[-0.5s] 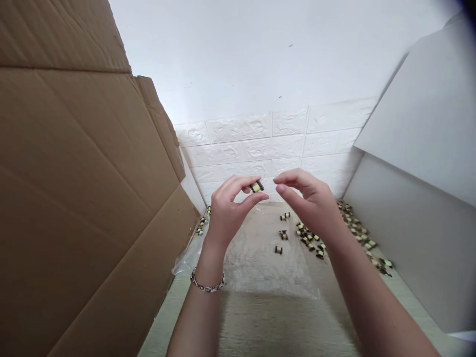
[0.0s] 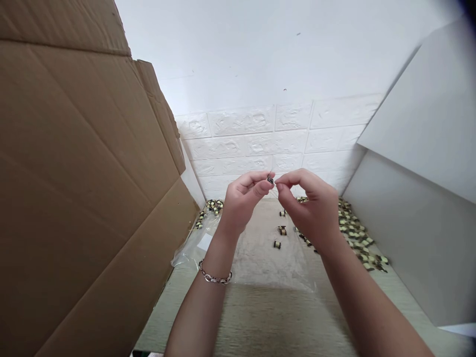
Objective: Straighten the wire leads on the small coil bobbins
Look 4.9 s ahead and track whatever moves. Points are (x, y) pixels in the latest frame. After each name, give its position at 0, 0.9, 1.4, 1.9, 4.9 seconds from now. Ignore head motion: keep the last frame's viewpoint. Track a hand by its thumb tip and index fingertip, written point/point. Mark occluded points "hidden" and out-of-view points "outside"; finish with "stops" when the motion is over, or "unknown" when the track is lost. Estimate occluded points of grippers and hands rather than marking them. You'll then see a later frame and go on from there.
small black and yellow coil bobbin: (270, 180) (260, 171) (267, 182) (271, 185) (274, 187)
left hand: (270, 181)/(272, 176) (262, 173)/(262, 168) (277, 188)/(273, 174) (281, 192)/(278, 180) (280, 192)/(281, 184)
right hand: (281, 186)/(277, 189) (280, 185)/(278, 189) (281, 176)/(276, 172) (283, 180)/(282, 180) unknown

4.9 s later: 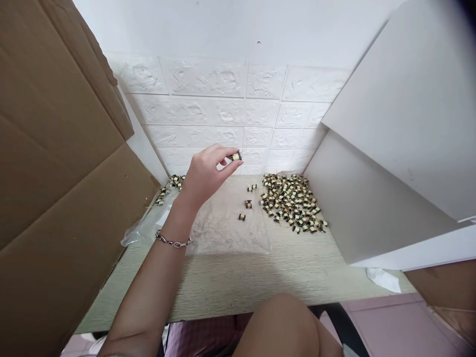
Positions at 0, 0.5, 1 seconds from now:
small black and yellow coil bobbin: (236, 157) (233, 155) (226, 148)
left hand: (241, 162)/(243, 155) (237, 161)/(240, 153) (231, 153)/(232, 143)

